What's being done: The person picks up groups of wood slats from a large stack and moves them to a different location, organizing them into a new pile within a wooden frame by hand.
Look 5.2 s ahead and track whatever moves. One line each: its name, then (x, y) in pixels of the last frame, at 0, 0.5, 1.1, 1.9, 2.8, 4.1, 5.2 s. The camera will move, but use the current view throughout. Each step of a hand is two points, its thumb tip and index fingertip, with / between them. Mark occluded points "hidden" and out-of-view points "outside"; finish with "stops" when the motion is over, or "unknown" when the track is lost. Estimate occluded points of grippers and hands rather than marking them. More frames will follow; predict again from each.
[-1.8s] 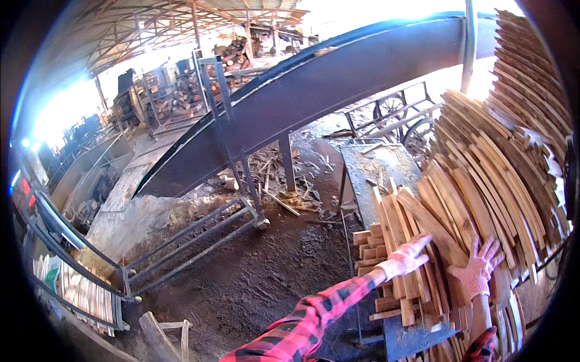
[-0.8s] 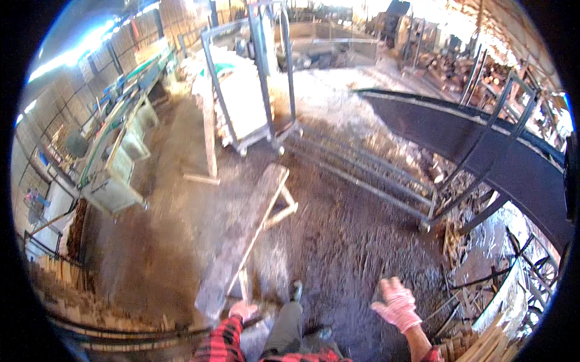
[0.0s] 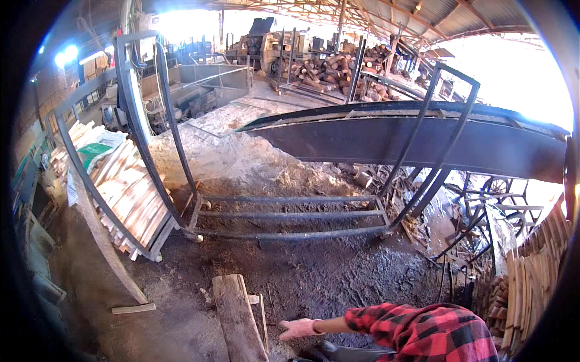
wooden bench: (238, 324) (245, 313) (330, 263) (397, 338) (441, 295) (488, 248) hidden
left hand: (270, 346)/(258, 348) (260, 340)/(253, 345) (269, 322)/(254, 330) (362, 298)/(347, 290) (459, 290)/(450, 282) (510, 233)/(506, 235) (511, 140)/(506, 143)
right hand: (290, 339)/(282, 328) (250, 317)/(258, 323) (347, 265)/(340, 280) outside outside/(399, 360) (529, 295)/(536, 302) unknown

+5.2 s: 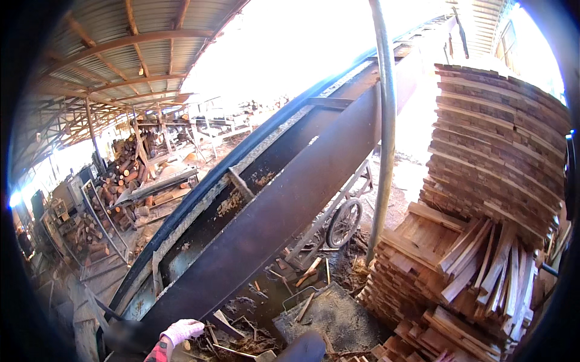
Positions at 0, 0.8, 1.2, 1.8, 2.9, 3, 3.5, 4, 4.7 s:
pair of light wood slats: hidden hidden hidden hidden hidden hidden hidden (461, 237) (424, 231)
pair of knotty wood slats: hidden hidden hidden hidden hidden hidden hidden (465, 257) (439, 249)
left hand: (203, 326)/(204, 327) (273, 245)/(270, 253) (283, 235)/(281, 245) (331, 229)/(326, 238) (355, 240)/(355, 243) (355, 244)/(356, 245) (410, 234)/(406, 236) (452, 241)/(447, 242) (416, 228)/(417, 235)
right hand: (426, 355)/(453, 342) (437, 254)/(452, 249) (424, 230)/(439, 225) (415, 213)/(429, 208) (408, 205)/(423, 200) (416, 208)/(431, 204) (450, 241)/(470, 240) (458, 252)/(475, 250) (438, 246)/(449, 244)

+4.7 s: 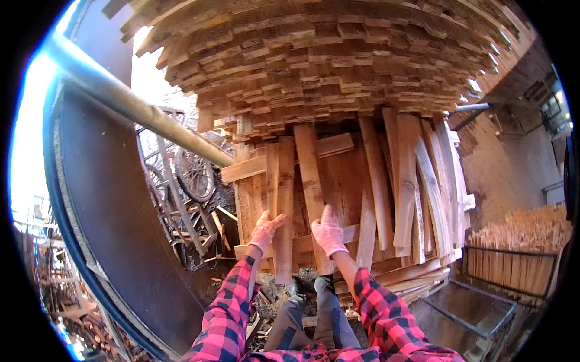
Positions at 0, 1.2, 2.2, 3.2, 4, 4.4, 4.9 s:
pair of light wood slats: (283, 208) (290, 205) (242, 210) (234, 207) (237, 203) (237, 200) (231, 200)
pair of knotty wood slats: (314, 197) (329, 190) (320, 194) (257, 204) (250, 209) stops
narrow wood slat: (366, 226) (366, 226) (366, 226) (366, 226) (340, 221) (262, 209) (262, 209)
brown wood slat: (375, 181) (375, 181) (375, 181) (375, 181) (375, 181) (366, 184) (350, 204)
left hand: (271, 215)/(279, 213) (265, 184)/(243, 177) (253, 217)/(238, 211) (241, 201)/(234, 194) (234, 198)/(230, 193) (234, 199)/(230, 194) (236, 203)/(230, 197)
right hand: (313, 221)/(325, 205) (318, 215)/(344, 193) (316, 218)/(333, 191) (255, 224)/(266, 201) (333, 220)/(347, 198) (362, 194)/(364, 175) (340, 209)/(350, 186)

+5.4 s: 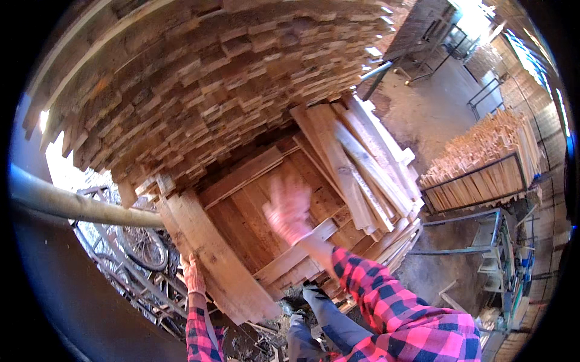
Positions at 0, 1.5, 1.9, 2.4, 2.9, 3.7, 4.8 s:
thin pale wood slat: (365, 186) (337, 185) (277, 218) (261, 232) (261, 232) hidden hidden
tan wood slat: hidden (334, 194) (334, 194) (339, 181) (257, 219) (230, 246) hidden
left hand: (195, 253)/(185, 249) (196, 252)/(188, 248) (196, 251)/(189, 247) (199, 251)/(188, 247) (198, 251)/(192, 247) (196, 251)/(203, 248) (353, 160)/(334, 167)
right hand: (273, 209)/(280, 182) (316, 189)/(319, 169) (269, 221)/(271, 205) (345, 185)/(339, 165) (285, 216)/(284, 194) (272, 239)/(257, 230) (378, 173)/(383, 155)

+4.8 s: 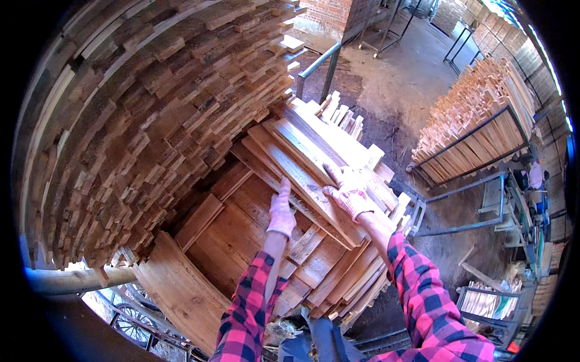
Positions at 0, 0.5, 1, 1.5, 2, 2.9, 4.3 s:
small bunch of wood slats: (299, 188) (292, 206) (205, 299) (205, 301) (213, 300) (220, 272) (220, 272)
pale wood slat: (322, 172) (313, 175) (267, 218) (216, 274) (215, 276) hidden hidden
flat brown wood slat: hidden hidden hidden hidden (227, 252) (238, 255) (236, 260)
pale wood slat: hidden (325, 171) (325, 171) (325, 171) (325, 171) (325, 171) (296, 201)
left hand: (290, 186)/(278, 193) (290, 204)/(289, 202) (204, 310)/(207, 299) (199, 302)/(204, 296) (196, 292)/(204, 285) (236, 278)/(195, 255) (237, 274)/(197, 252)
right hand: (325, 190)/(327, 166) (312, 204)/(315, 174) (270, 239)/(268, 210) (212, 292)/(210, 267) (233, 279)/(232, 249) (244, 249)/(247, 229) (301, 201)/(292, 180)

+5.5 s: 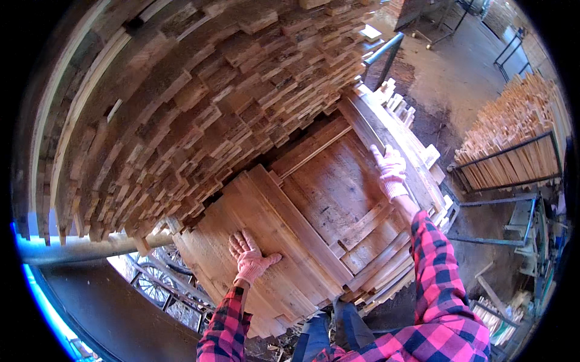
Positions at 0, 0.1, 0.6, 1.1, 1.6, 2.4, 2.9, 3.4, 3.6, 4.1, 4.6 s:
pale wood slat: (385, 158) (367, 180) (318, 227) (303, 226) (303, 226) (303, 226) (303, 226) hidden hidden hidden hidden
broad pale wood slat: (408, 149) (408, 149) (408, 149) (403, 144) (367, 177) (316, 210) (305, 213) (310, 220) stops
bundle of long wood slats: hidden hidden hidden (423, 244) (423, 244) (423, 244) (423, 244) (423, 244) (423, 244) (432, 244) (453, 244)
left hand: (278, 258)/(240, 233) (277, 258)/(238, 234) (279, 256)/(241, 230) (277, 259)/(238, 233) (277, 257)/(240, 232) (277, 256)/(239, 229) (277, 260)/(238, 233) (267, 257)/(233, 229) (264, 255)/(234, 230) (341, 281)/(334, 280) (346, 295)/(346, 291)
right hand: (377, 167)/(371, 149) (358, 186)/(356, 166) (314, 213)/(313, 191) (389, 150)/(397, 139) (364, 194)/(365, 176) (303, 206)/(308, 188) (292, 207)/(302, 190) (286, 213)/(302, 187) (351, 249)/(369, 233) (376, 246)/(398, 247) (388, 254)/(407, 253)

